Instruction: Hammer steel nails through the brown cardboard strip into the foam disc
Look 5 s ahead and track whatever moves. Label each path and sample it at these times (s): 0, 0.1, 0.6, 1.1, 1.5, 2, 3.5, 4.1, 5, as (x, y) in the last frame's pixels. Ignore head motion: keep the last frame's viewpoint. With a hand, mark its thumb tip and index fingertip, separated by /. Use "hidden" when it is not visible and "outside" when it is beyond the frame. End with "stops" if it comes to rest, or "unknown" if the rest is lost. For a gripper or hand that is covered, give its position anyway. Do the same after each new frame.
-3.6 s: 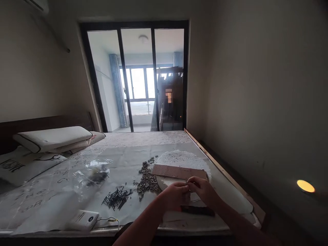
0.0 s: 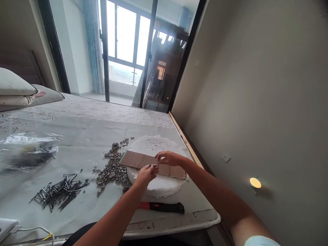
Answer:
handful of steel nails: (151, 167) (156, 171) (157, 173) (158, 181) (159, 176) (157, 176) (154, 177) (158, 182) (156, 180)
single steel nail: hidden (156, 167) (167, 155) (163, 159) (163, 158) (162, 156) (163, 160) (161, 160) (160, 158)
left hand: (155, 166)/(157, 166) (160, 169)/(161, 169) (158, 173)/(158, 172) (162, 181)/(162, 181) (163, 177)/(163, 177) (161, 178)/(161, 174) (154, 167)/(160, 176) (157, 175)/(160, 184) (156, 174)/(158, 182)
right hand: (158, 162)/(156, 163) (157, 166)/(156, 168) (167, 156)/(164, 157) (167, 163)/(164, 163) unknown

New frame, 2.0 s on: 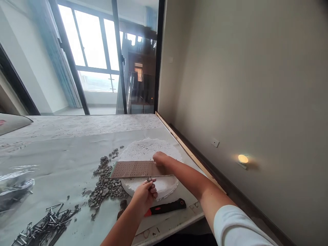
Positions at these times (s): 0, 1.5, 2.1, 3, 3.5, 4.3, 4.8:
handful of steel nails: (150, 182) (147, 185) (152, 188) (149, 187) stops
left hand: (154, 183)/(154, 179) (145, 174)/(152, 181) (150, 181)/(153, 190) (149, 181)/(152, 188) (149, 180)/(152, 187) (149, 180)/(151, 187) (147, 181)/(149, 185)

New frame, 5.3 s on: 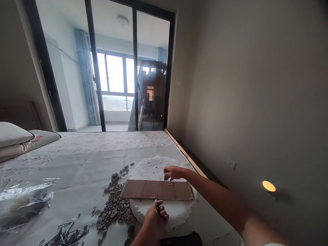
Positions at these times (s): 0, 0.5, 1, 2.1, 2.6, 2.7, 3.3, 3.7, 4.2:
handful of steel nails: (158, 207) (166, 210) (169, 211) (169, 214) (167, 213) (169, 214) (169, 208) (170, 210) (168, 212)
single steel nail: hidden (166, 203) (173, 183) hidden hidden hidden hidden hidden hidden
single steel nail: hidden hidden hidden hidden (164, 204) (165, 205) (173, 182) stops
left hand: (158, 200)/(160, 202) (169, 203)/(169, 206) (171, 206)/(172, 207) (168, 208)/(171, 210) (165, 204)/(168, 207) (168, 204)/(169, 207) (170, 202)/(172, 203) (171, 203)/(173, 204) (168, 205)/(170, 206)
right hand: (166, 176)/(164, 178) (169, 209)/(167, 206) (175, 184)/(175, 186) unknown

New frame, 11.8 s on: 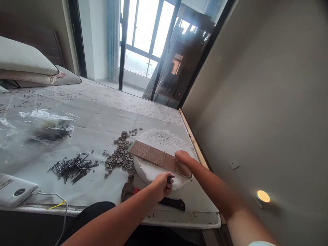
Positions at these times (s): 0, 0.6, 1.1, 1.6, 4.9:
handful of steel nails: (169, 179) (169, 179) (169, 178) (168, 178) (119, 183)
left hand: (171, 173)/(173, 176) (171, 173)/(173, 176) (171, 173)/(173, 176) (171, 172)/(173, 175) (123, 163)/(125, 162)
right hand: (175, 160)/(178, 159) (178, 160)/(178, 158) (177, 159)/(178, 157) (178, 158)/(179, 157) (170, 239)/(165, 233)

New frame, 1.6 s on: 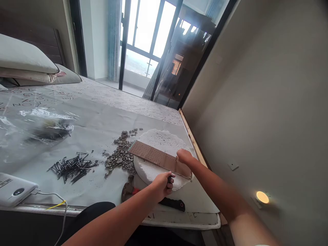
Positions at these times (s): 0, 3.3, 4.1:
handful of steel nails: (169, 179) (120, 183) (120, 183)
left hand: (171, 173)/(173, 176) (123, 163)/(126, 162) (155, 151)/(155, 147)
right hand: (178, 158)/(179, 158) (170, 240)/(165, 234) (177, 213)/(172, 196)

